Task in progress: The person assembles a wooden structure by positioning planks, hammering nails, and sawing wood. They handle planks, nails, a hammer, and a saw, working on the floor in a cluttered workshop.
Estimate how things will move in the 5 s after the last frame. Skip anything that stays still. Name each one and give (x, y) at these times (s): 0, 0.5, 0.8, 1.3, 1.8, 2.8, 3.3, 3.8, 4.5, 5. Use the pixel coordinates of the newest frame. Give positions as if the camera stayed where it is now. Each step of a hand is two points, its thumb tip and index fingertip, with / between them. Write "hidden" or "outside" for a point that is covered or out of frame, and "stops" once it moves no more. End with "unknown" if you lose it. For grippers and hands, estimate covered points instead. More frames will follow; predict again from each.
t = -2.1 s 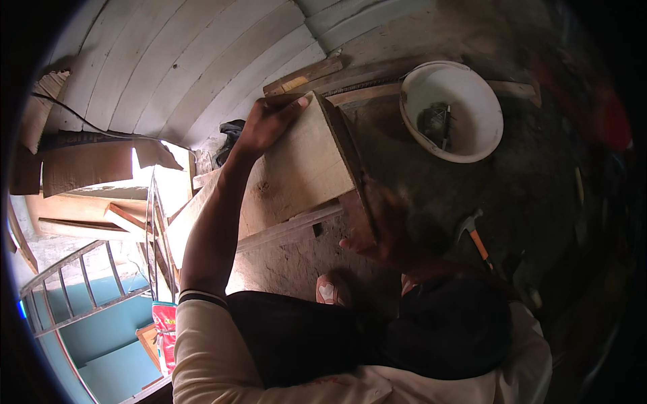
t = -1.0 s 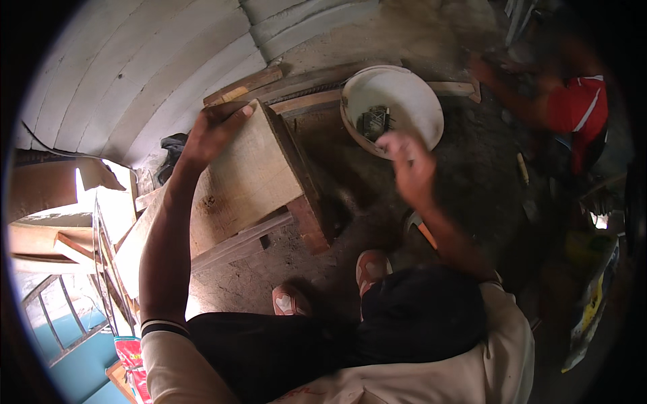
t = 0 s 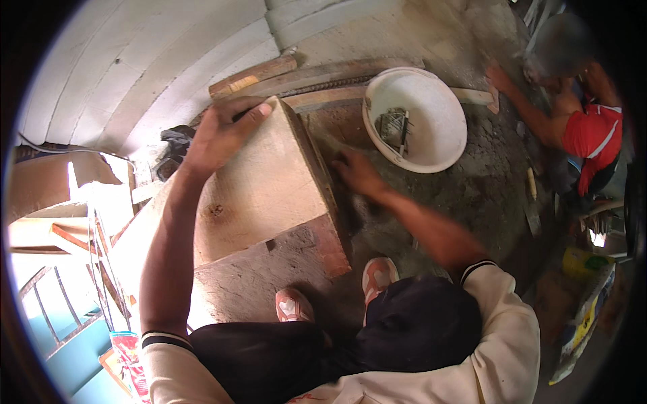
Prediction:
claw hammer with orange and black handle: (440, 247) (440, 247) (440, 247) (440, 247) (440, 247) (454, 230) (318, 69) (295, 76) (300, 77) (312, 76)
small metal nail: hidden hidden hidden hidden (378, 237) (273, 103) (280, 110) stops
left hand: (270, 106)/(265, 103) (249, 97)/(249, 91) (249, 106)/(248, 91) (274, 137)/(279, 120) (352, 249)/(366, 240) (270, 106)/(269, 106) (277, 119)/(275, 111) (279, 119)/(277, 113) (255, 110)/(249, 94) (258, 116)/(256, 115)
right hand: (331, 158)/(335, 158) (334, 153)/(341, 147) (343, 151)/(351, 142) (334, 156)/(339, 152) (381, 244)/(385, 237) (450, 254)/(454, 244) (379, 122)/(372, 75) (356, 132)/(339, 75) (372, 134)/(357, 75) (375, 121)/(370, 69)

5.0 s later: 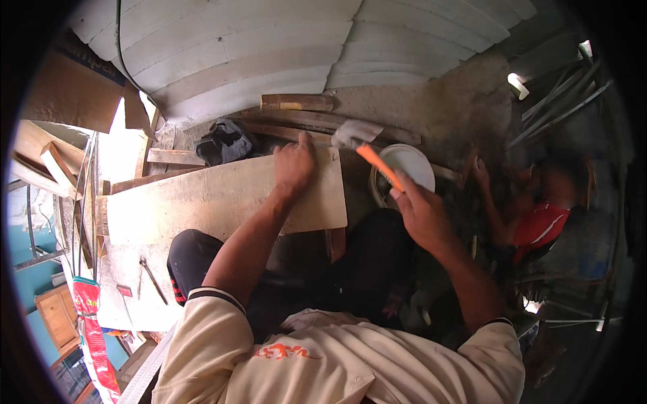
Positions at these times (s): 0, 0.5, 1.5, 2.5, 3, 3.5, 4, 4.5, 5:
claw hammer with orange and black handle: (382, 167) (394, 155) (549, 224) (406, 245) (365, 267) (370, 206) (357, 188) (352, 193) (350, 205)
left hand: (309, 147)/(306, 144) (306, 144)/(303, 141) (310, 146)/(308, 145) (307, 133)/(304, 132) (323, 137)/(315, 139) (326, 137)/(308, 146) (322, 141)/(309, 150) (318, 142)/(302, 150) (315, 139)/(300, 146)
right hand: (396, 194)/(402, 168) (406, 185)/(409, 161) (419, 191)/(425, 179) (404, 258)/(406, 254) (368, 279)/(366, 278) (370, 226)/(361, 219) (358, 207)/(356, 191) (353, 215)/(351, 199) (349, 227)/(347, 211)

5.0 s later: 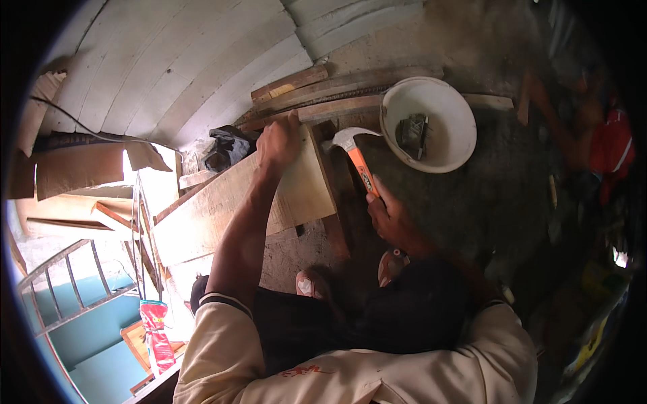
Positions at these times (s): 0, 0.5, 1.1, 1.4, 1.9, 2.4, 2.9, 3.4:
claw hammer with orange and black handle: (363, 170) (397, 140) (359, 177) (361, 176) (374, 174) (417, 223) stops
left hand: (294, 111)/(291, 124) (291, 100)/(286, 115) (291, 99)/(285, 114) (291, 98)/(285, 114) (290, 102)/(284, 113) (254, 120)/(255, 112) (264, 174)/(269, 151) (261, 177)/(268, 155)
right hand: (369, 198)/(367, 178) (393, 170)/(396, 148) (337, 233)/(361, 199) (338, 232)/(359, 201) (361, 213)/(370, 199) (422, 241)/(428, 229) (436, 123)/(436, 122) (419, 127)/(415, 125)

